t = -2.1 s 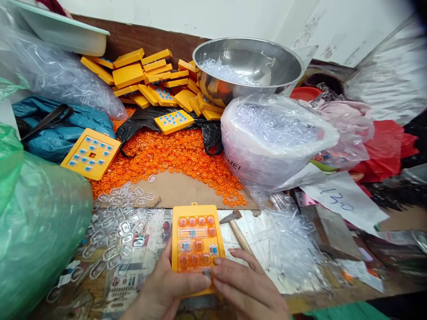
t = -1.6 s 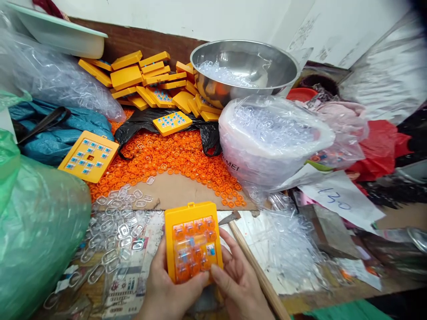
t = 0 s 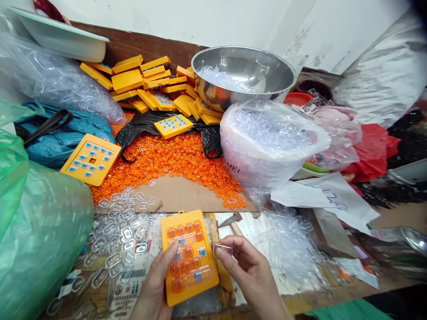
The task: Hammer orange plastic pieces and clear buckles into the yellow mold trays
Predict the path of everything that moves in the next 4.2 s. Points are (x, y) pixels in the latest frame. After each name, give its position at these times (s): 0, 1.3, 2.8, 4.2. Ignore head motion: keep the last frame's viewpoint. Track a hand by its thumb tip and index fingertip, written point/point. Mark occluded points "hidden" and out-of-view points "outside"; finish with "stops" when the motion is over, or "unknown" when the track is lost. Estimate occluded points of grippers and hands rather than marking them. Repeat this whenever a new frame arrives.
yellow mold tray filled with orange pieces: (189, 256) (190, 257) (195, 253) (198, 261)
clear plastic buckle strip: (223, 248) (203, 262) (207, 253) (202, 257)
left hand: (180, 242)/(185, 232) (191, 262)/(186, 253) (194, 251)/(191, 245) (193, 249)/(191, 243)
right hand: (218, 250)/(221, 245) (211, 260)/(215, 250) (215, 258)/(212, 247) (216, 253)/(213, 234)

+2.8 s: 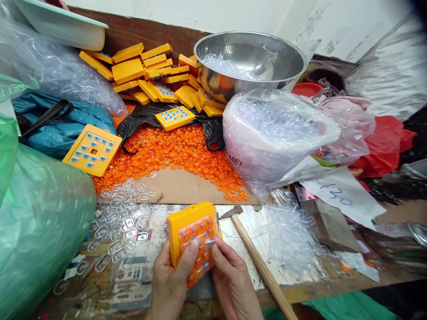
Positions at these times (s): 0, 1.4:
right hand: (214, 247)/(212, 238) (215, 242)/(213, 225)

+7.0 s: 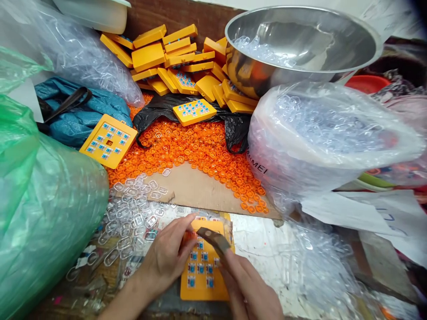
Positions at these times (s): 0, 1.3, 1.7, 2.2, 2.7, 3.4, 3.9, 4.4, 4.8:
wooden-handled hammer: (225, 258) (256, 266) (247, 265) (279, 258) (282, 265) (234, 267) (257, 209) (298, 252) (302, 269)
small orange plastic piece: hidden (199, 188) (198, 233) (199, 235) stops
left hand: (190, 235)/(197, 214) (198, 191)/(205, 187) (197, 236)/(206, 217) (225, 219)/(229, 219) (215, 198)/(219, 204) (206, 237)/(215, 213) (206, 237)/(210, 213) (234, 222)/(239, 222) (251, 210)/(248, 206)
right hand: (229, 276)/(224, 250) (248, 268)/(250, 248) (241, 274)/(241, 255) (261, 256)/(275, 238) (269, 259)/(281, 241) (236, 284)/(227, 258) (252, 208)/(249, 193) (271, 227)/(280, 212) (280, 252)/(285, 235)

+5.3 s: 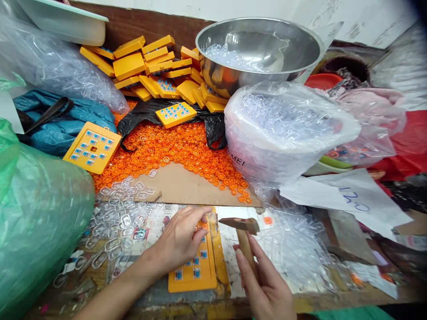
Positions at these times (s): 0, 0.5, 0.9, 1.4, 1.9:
wooden-handled hammer: (247, 253) (228, 252) (227, 251) (225, 250) (238, 248)
left hand: (205, 224)/(213, 209) (199, 229)/(202, 205) (197, 230)/(202, 204) (196, 233)/(205, 205) (155, 173)/(159, 174)
right hand: (241, 255)/(243, 234) (229, 266)/(222, 241) (227, 262)/(222, 237) (229, 265)/(217, 237) (232, 253)/(233, 235)

